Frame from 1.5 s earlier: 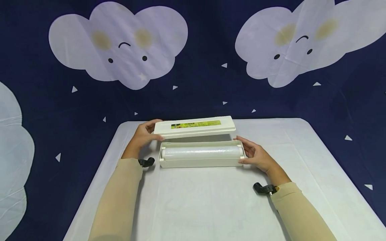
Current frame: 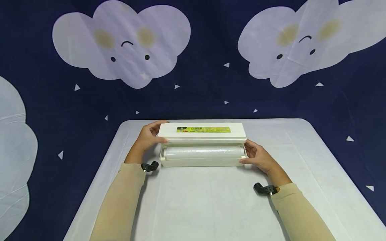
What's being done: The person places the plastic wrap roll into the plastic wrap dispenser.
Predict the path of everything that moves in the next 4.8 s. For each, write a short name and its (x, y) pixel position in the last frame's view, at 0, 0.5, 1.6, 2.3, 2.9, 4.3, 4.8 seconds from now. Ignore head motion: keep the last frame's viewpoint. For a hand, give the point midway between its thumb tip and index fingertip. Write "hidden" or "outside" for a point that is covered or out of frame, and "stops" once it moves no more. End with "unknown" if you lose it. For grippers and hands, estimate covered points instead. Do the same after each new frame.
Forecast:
white dispenser lid with green label: (203, 132) (203, 135) (203, 139) (203, 142) (204, 145) (204, 148) (204, 149)
left hand: (168, 132) (167, 135) (167, 139) (168, 143) (168, 147) (168, 151) (168, 151)
right hand: (241, 150) (241, 150) (239, 140) (239, 144) (239, 147) (239, 149) (239, 150)

